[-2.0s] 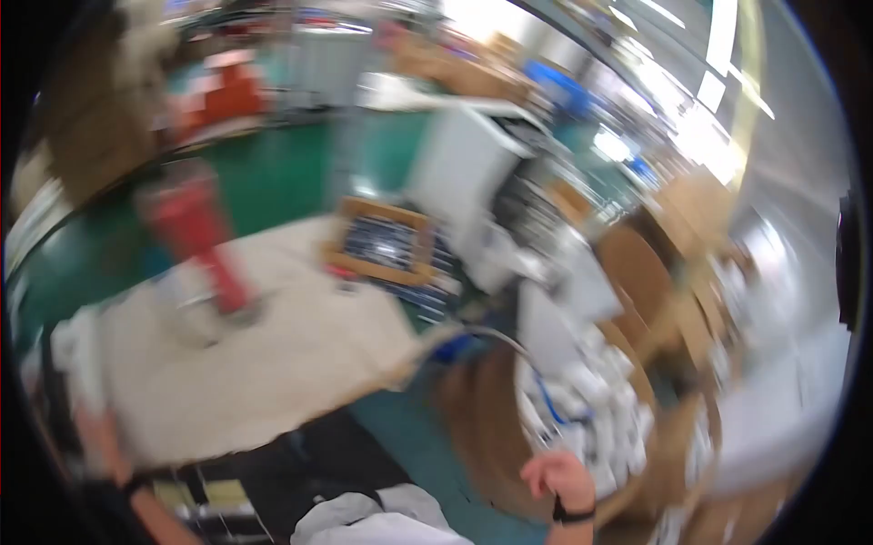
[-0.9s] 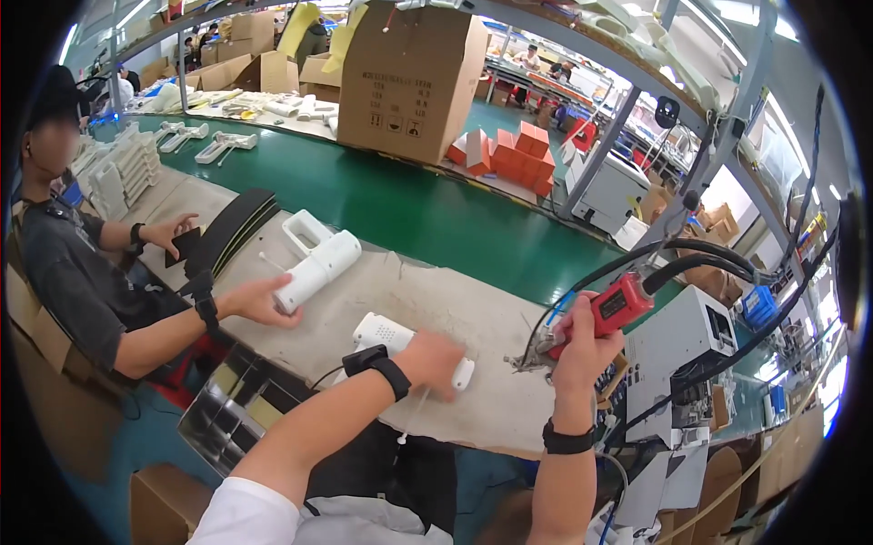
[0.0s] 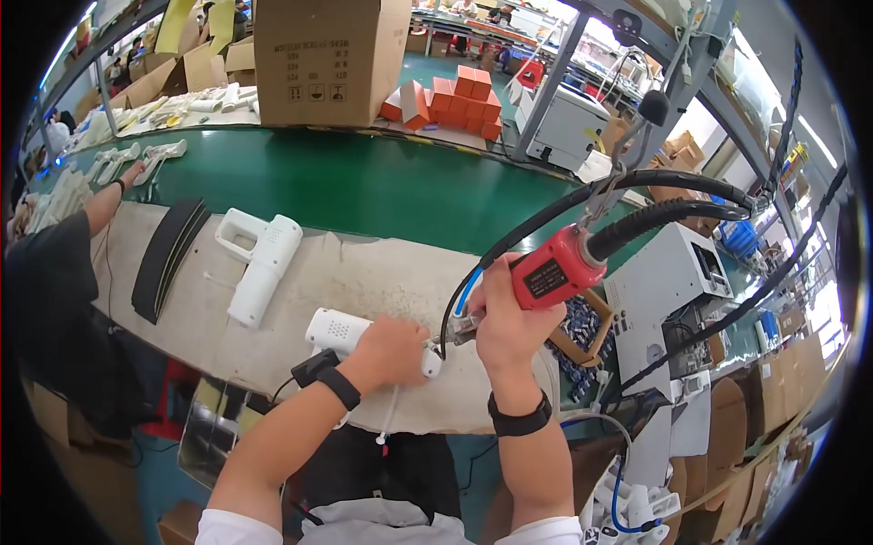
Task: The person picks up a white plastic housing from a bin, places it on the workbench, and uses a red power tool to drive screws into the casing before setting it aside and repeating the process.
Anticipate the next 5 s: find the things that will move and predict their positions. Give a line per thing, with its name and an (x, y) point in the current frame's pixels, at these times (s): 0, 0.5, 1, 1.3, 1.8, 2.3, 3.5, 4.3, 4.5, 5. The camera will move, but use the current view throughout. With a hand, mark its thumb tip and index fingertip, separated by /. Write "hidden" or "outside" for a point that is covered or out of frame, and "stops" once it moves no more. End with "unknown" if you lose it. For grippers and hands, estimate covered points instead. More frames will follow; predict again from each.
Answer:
red power screwdriver: (539, 279) (535, 282) (496, 293) (550, 281) (514, 233) (527, 251) (472, 223) (493, 253) (461, 270) (532, 255)
white plastic housing: (371, 343) (371, 339) (368, 338) (377, 344) (422, 355) (429, 343) (435, 348) (436, 342) (423, 347) (441, 336)
left hand: (424, 376)/(415, 345) (430, 370)/(417, 343) (421, 366)/(416, 327) (366, 373)/(361, 316) (419, 387)/(398, 339) (427, 376)/(406, 329) (419, 375)/(394, 329) (425, 376)/(388, 312) stops
right hand: (495, 260)/(495, 262) (495, 260)/(499, 262) (457, 278)/(460, 287) (495, 263)/(501, 265) (464, 220)/(464, 227) (474, 233)/(473, 240) (419, 213)/(421, 228) (432, 239)/(431, 246) (412, 265)/(414, 265) (462, 243)/(461, 246)

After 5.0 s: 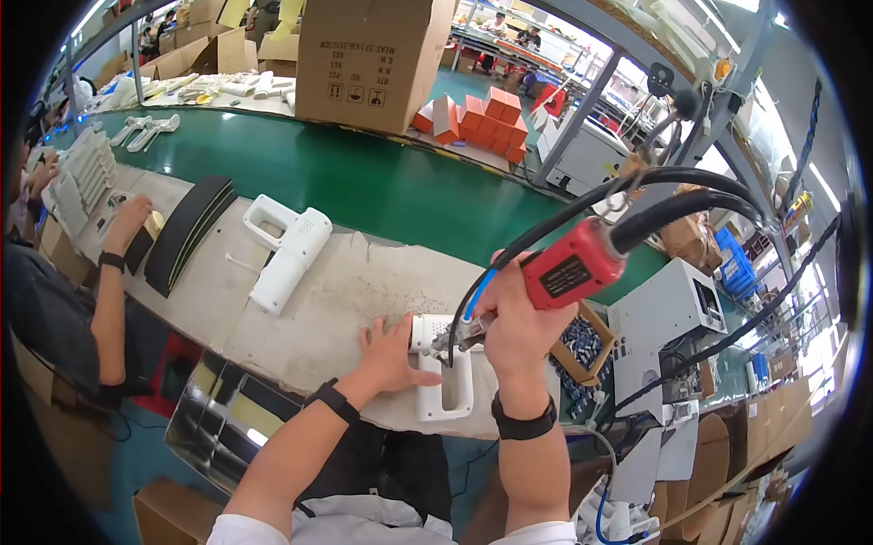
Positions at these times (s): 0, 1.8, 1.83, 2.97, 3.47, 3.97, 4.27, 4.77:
red power screwdriver: (559, 275) (544, 298) (539, 298) (499, 221) (499, 221) (499, 221) (499, 221) (550, 260)
white plastic housing: (457, 343) (449, 306) (447, 306) (464, 459) outside outside hidden hidden
white plastic housing: (289, 258) (289, 258) (289, 258) (289, 258) (309, 289) (328, 317) (358, 309) (377, 336)
left hand: (438, 382)/(405, 314) (429, 345)/(401, 294) (428, 344)/(402, 294) (336, 426)/(340, 364) unknown
right hand: (510, 257)/(508, 260) (479, 292)/(479, 292) (475, 292)/(474, 292) (492, 517)/(502, 473) outside outside outside (520, 264)/(561, 247)

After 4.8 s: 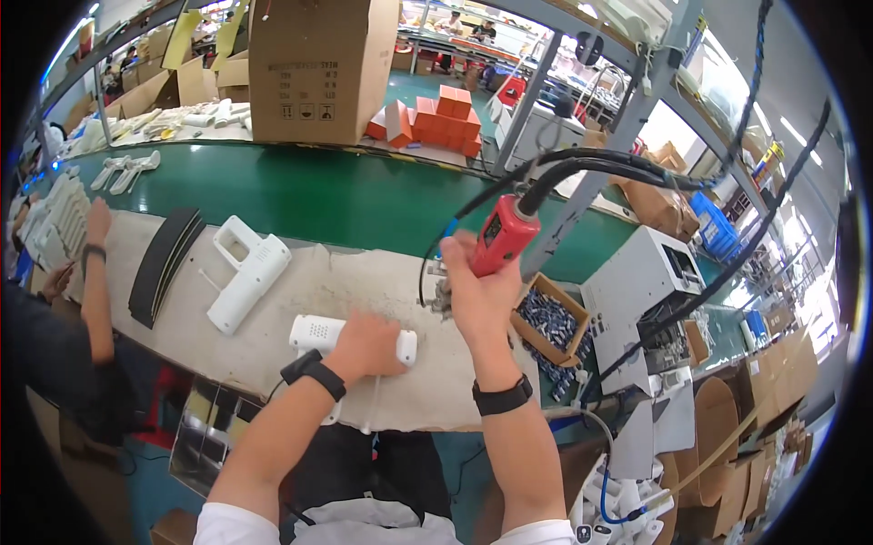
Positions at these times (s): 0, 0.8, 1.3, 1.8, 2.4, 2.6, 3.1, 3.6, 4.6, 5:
red power screwdriver: (496, 243) (467, 254) (510, 265) (488, 271) (475, 226) (441, 241) (496, 251) (513, 263) (454, 237) (452, 251)
white plastic housing: (348, 341) (350, 341) (348, 341) (356, 346) (393, 348) (392, 349) (399, 335) (397, 336) (410, 344) (407, 342)
left hand: (402, 367)/(388, 336) (404, 364)/(390, 343) (403, 358)/(389, 335) (351, 370)/(342, 320) (392, 377)/(366, 337) (390, 379)/(369, 335) (394, 362)/(380, 326) (379, 364)/(355, 314) (395, 365)/(362, 320) (400, 374)/(363, 316)
right hand: (454, 248)/(496, 227) (420, 243)/(423, 254) (441, 249)/(447, 254) (437, 259)/(442, 258) (408, 218)/(412, 223) (389, 236)/(395, 244) (423, 243)/(428, 247) (433, 249)/(441, 246) (387, 226)/(393, 231) (375, 250)/(381, 255)

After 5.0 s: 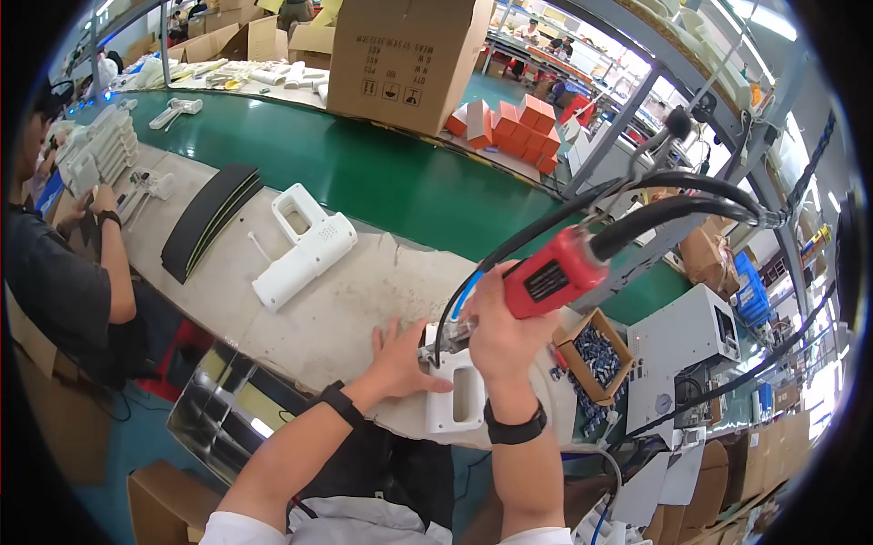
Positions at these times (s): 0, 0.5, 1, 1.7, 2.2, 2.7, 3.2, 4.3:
red power screwdriver: (543, 279) (607, 296) (573, 296) (556, 274) (613, 335) (554, 331) (565, 312) (522, 291)
white plastic housing: (461, 354) (471, 347) (467, 348) (501, 318) (479, 306) (479, 308) (469, 307) (390, 367)
left hand: (453, 388)/(423, 320) (451, 386)/(420, 320) (449, 387)/(418, 319) (429, 343)/(433, 313) (442, 346)/(429, 300) (447, 353)/(433, 305) (446, 351)/(425, 303) (330, 411)/(325, 349)
right hand: (483, 269)/(488, 275) (541, 275)/(547, 276) (518, 282)/(521, 284) (557, 307)/(575, 287) (570, 318)/(576, 317) (522, 317)/(527, 319) (510, 303)/(524, 297) (495, 442)/(521, 411)

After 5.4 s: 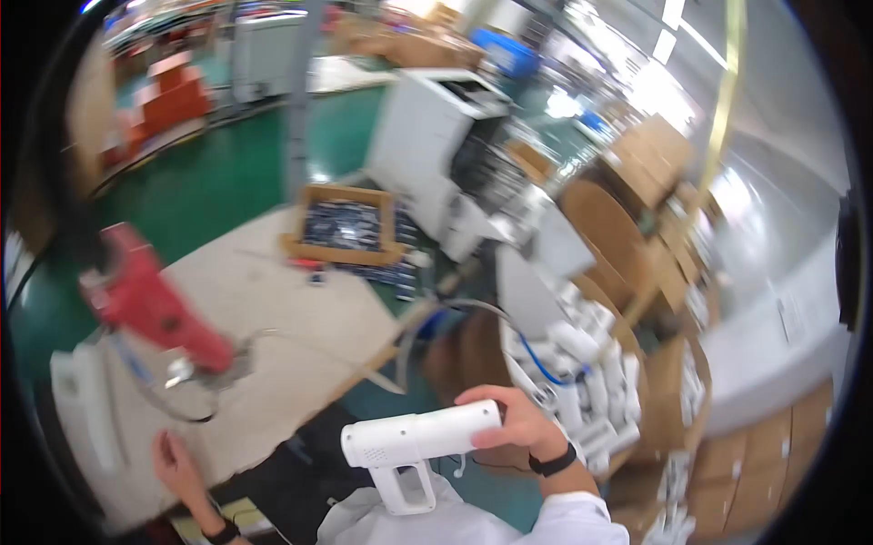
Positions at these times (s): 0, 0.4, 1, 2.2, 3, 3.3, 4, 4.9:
red power screwdriver: (153, 307) (153, 307) (153, 307) (290, 266) (210, 220) (198, 229) (196, 251) (155, 232)
white plastic housing: (416, 439) (577, 451) hidden hidden hidden hidden hidden hidden
white plastic housing: (90, 406) (90, 406) (90, 406) (136, 379) (200, 388) (197, 390) (204, 388) (238, 372)
left hand: (174, 439)/(167, 431) (175, 431)/(168, 428) (183, 440)/(178, 436) (191, 381)/(169, 335) (262, 368)/(231, 350) (262, 372)/(232, 353) (265, 361)/(231, 343) (263, 399)/(216, 364)
right hand: (476, 443)/(463, 405) (618, 445)/(602, 436) (597, 420)/(581, 422) (255, 255)/(260, 225) (164, 249)/(173, 241) (156, 255)/(162, 256) (145, 285)/(154, 282) (114, 265)/(126, 266)

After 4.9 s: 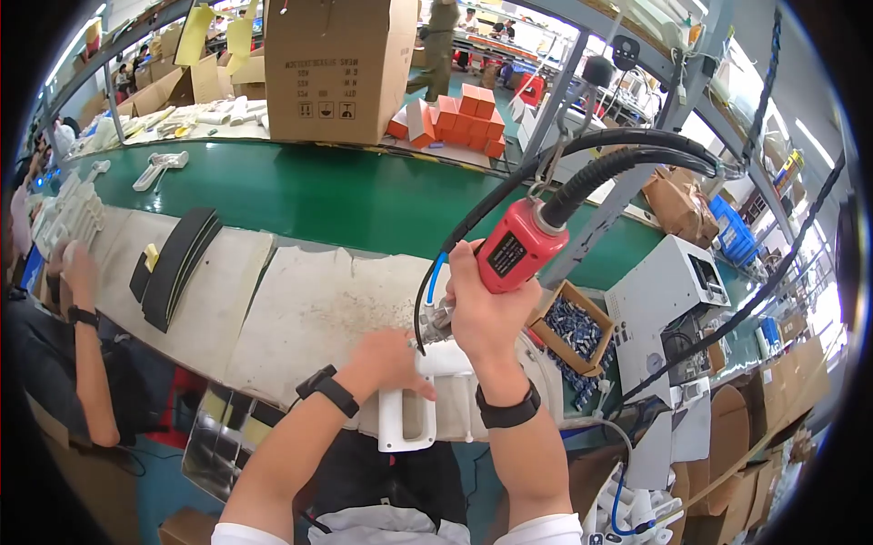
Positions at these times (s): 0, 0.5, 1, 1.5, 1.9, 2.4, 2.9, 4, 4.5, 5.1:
red power screwdriver: (511, 252) (482, 268) (573, 283) (491, 291) (518, 243) (473, 248) (530, 266) (573, 273) (564, 271) (488, 278)
white plastic housing: (426, 365) (428, 361) (436, 349) (429, 349) (447, 362) (440, 365) (448, 352) stops
left hand: (431, 396)/(407, 346) (435, 391)/(410, 346) (440, 380)/(416, 338) (439, 384)/(417, 334) (427, 393)/(398, 340) (431, 399)/(396, 345) (440, 383)/(396, 327) stops
right hand: (463, 245)/(467, 252) (442, 256)/(446, 265) (510, 275)/(515, 274) (450, 288)/(454, 293) (457, 242)/(460, 249) (423, 243)/(425, 255) (457, 261)/(460, 262) (505, 272)/(506, 273) (505, 274)/(508, 279) (445, 285)/(449, 291)

